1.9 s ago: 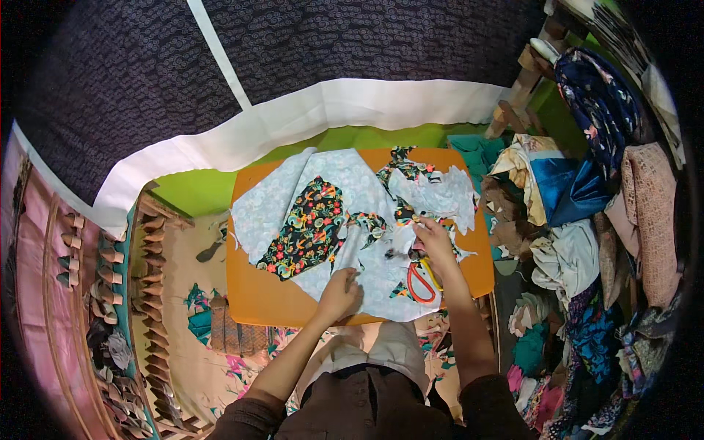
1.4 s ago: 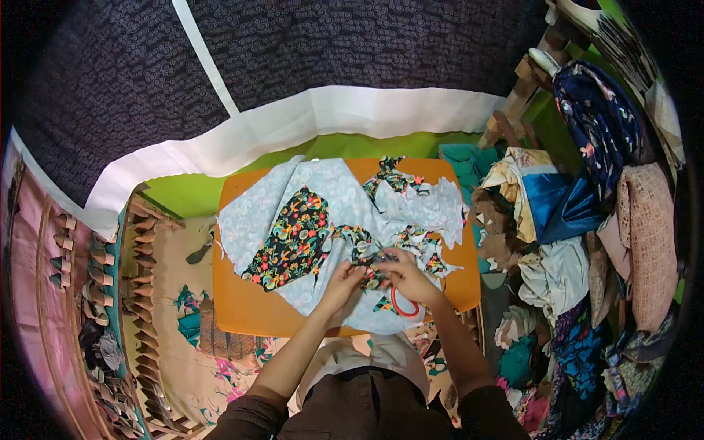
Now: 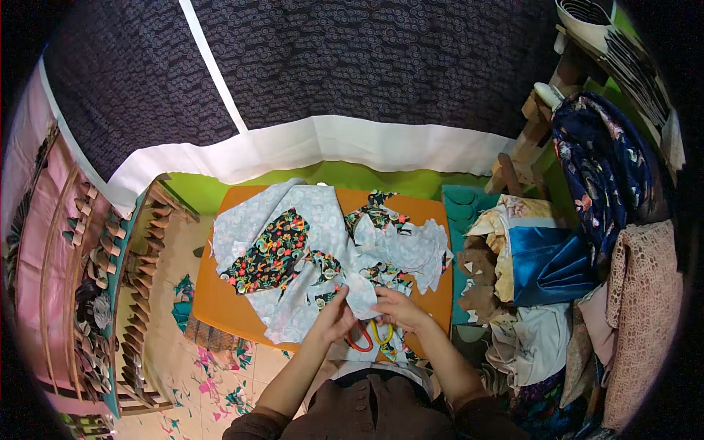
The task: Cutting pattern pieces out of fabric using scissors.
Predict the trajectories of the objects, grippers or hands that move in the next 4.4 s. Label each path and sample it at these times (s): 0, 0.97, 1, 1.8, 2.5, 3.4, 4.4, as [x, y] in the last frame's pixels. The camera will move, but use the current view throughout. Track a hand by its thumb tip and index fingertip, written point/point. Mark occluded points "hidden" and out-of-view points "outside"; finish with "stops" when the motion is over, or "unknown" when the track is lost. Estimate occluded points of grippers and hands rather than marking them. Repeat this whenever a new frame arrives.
scissors with red and yellow handles: [368, 333] [373, 316] [377, 315] [395, 297] [420, 271] [426, 293] [435, 298]
small white-backed floral fabric piece: [362, 296] [340, 268] [340, 266] [371, 191] [382, 218] [375, 212] [392, 223]
left hand: [347, 288]/[364, 288] [336, 277]/[335, 263] [336, 276]/[335, 261] [384, 216]/[369, 184] [404, 243]/[377, 194] [408, 243]/[391, 215] [421, 256]/[411, 234]
right hand: [373, 307]/[365, 293] [370, 325]/[379, 303] [372, 324]/[382, 300] unknown

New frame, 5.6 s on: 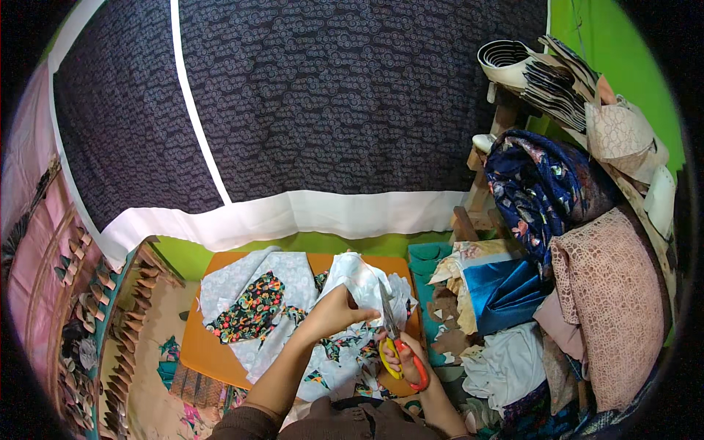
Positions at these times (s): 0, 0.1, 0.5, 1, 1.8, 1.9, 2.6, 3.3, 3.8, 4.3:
small white-backed floral fabric piece: [359, 282] [357, 282] [358, 284] [353, 280] [357, 283] [356, 283] [361, 283] [368, 288] [364, 290] [362, 298]
left hand: [375, 313]/[358, 309] [376, 314]/[356, 312] [377, 322]/[353, 317] [375, 299]/[362, 304] [381, 305]/[369, 304] [383, 306]/[371, 302] [385, 305]/[373, 299] [388, 315]/[369, 318] [385, 317]/[369, 319] [378, 327]/[367, 322]
right hand: [409, 346]/[379, 339] [408, 350]/[379, 338] [408, 350]/[382, 341] [396, 343]/[383, 341] [407, 349]/[385, 340] [406, 355]/[385, 340] [413, 348]/[387, 343] [409, 353]/[392, 341] [414, 353]/[394, 348] [409, 355]/[387, 349]

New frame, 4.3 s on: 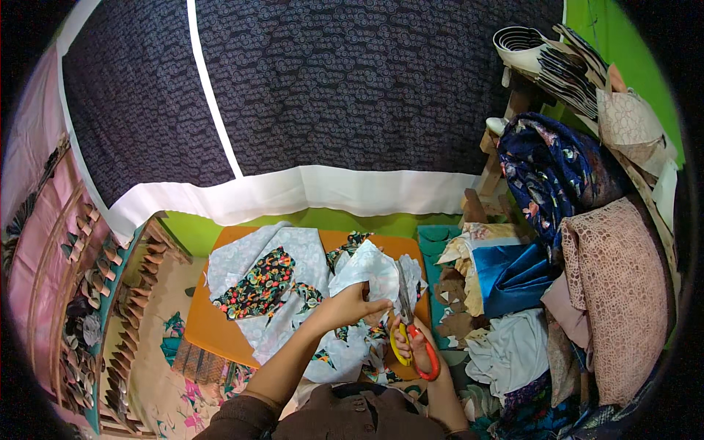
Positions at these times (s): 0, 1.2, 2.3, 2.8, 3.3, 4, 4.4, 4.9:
scissors with red and yellow handles: [408, 324] [413, 335] [402, 336] [376, 337] [363, 332] [335, 328] [326, 331] [344, 338]
small white-backed floral fabric piece: [371, 272] [379, 276] [367, 280] [338, 282] [324, 272] [302, 269] [296, 274] [313, 277]
left hand: [385, 302]/[375, 297] [400, 293]/[392, 288] [379, 307]/[368, 290] [355, 312]/[352, 279] [341, 289]/[337, 269] [318, 287]/[310, 245] [309, 295]/[298, 240] [325, 294]/[308, 246]
right hand: [415, 332]/[393, 326] [425, 338]/[399, 335] [412, 344]/[392, 341] [384, 346]/[371, 342] [362, 342]/[356, 334] [335, 333]/[331, 330] [322, 340]/[323, 330] [338, 345]/[339, 339]

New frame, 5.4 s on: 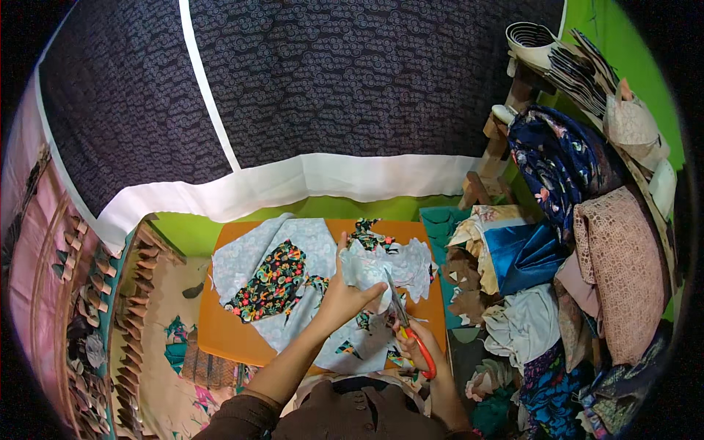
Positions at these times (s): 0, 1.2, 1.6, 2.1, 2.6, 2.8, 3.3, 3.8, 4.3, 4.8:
scissors with red and yellow handles: [405, 326] [417, 318] [416, 316] [416, 317] [415, 315] [415, 312] [417, 310] [423, 311] [419, 309] [423, 305]
small white-backed floral fabric piece: [366, 273] [381, 270] [388, 272] [387, 273] [385, 271] [389, 273] [392, 275] [395, 276] stops
left hand: [381, 288]/[340, 237] [390, 281]/[354, 235] [393, 284]/[360, 233] [396, 280]/[360, 235] [397, 281]/[360, 234] [399, 284]/[365, 231] [401, 291]/[372, 235] [404, 292]/[375, 236] [405, 283]/[372, 235] [404, 281]/[375, 232]
right hand: [413, 328]/[394, 326] [428, 324]/[405, 322] [422, 317]/[405, 318] [428, 324]/[405, 322] [430, 317]/[404, 320] [431, 318]/[405, 318] [430, 315]/[406, 316] [434, 312]/[411, 318] [423, 316]/[406, 311] [435, 306]/[413, 312]

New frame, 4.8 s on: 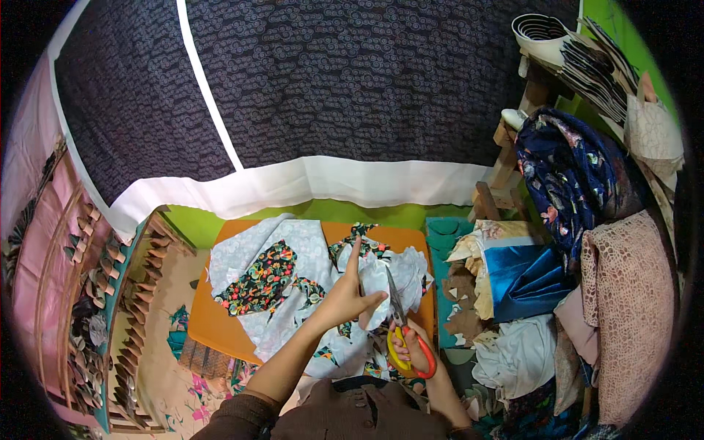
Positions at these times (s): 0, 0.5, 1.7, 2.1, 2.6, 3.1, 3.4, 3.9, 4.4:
scissors with red and yellow handles: [401, 324] [402, 326] [399, 328] [402, 328] [403, 331] [403, 333] [398, 327] [377, 319] [340, 298]
small white-backed floral fabric piece: [376, 287] [376, 290] [370, 296] [374, 300] [373, 304] [365, 310] [356, 302] [345, 328] [323, 322]
left hand: [382, 298]/[357, 243] [383, 288]/[349, 240] [377, 287]/[345, 240] [382, 291]/[351, 241] [382, 296]/[352, 243] [376, 301]/[348, 250] [362, 295]/[341, 265] [342, 327]/[332, 314] [328, 331]/[328, 336]
right hand: [413, 327]/[391, 330] [404, 333]/[390, 330] [407, 333]/[389, 331] [414, 338]/[391, 330] [410, 341]/[390, 334] [408, 341]/[392, 337] [393, 327]/[386, 332] [356, 315]/[363, 312] [324, 317]/[329, 297]

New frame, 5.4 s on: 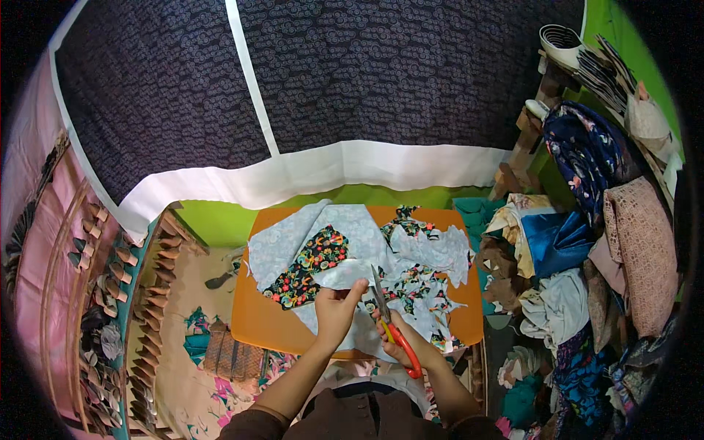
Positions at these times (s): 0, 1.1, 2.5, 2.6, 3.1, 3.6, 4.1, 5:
scissors with red and yellow handles: [388, 324] [409, 311] [404, 318] [404, 318] [405, 320] [402, 322] [396, 324] [389, 324]
small white-backed floral fabric piece: [344, 275] [357, 260] [348, 275] [346, 275] [351, 270] [354, 280] [357, 291] [356, 295]
left hand: [364, 281]/[362, 277] [382, 271]/[367, 247] [372, 296]/[349, 241] [369, 296]/[348, 243] [354, 279]/[350, 265] [356, 285]/[347, 259] [361, 293]/[339, 256] [360, 297]/[333, 252]
right hand: [382, 348]/[377, 317] [417, 320]/[395, 312] [419, 323]/[394, 325] [418, 323]/[396, 326] [415, 328]/[394, 325] [410, 333]/[393, 327] [399, 337]/[385, 327] [402, 339]/[380, 329]

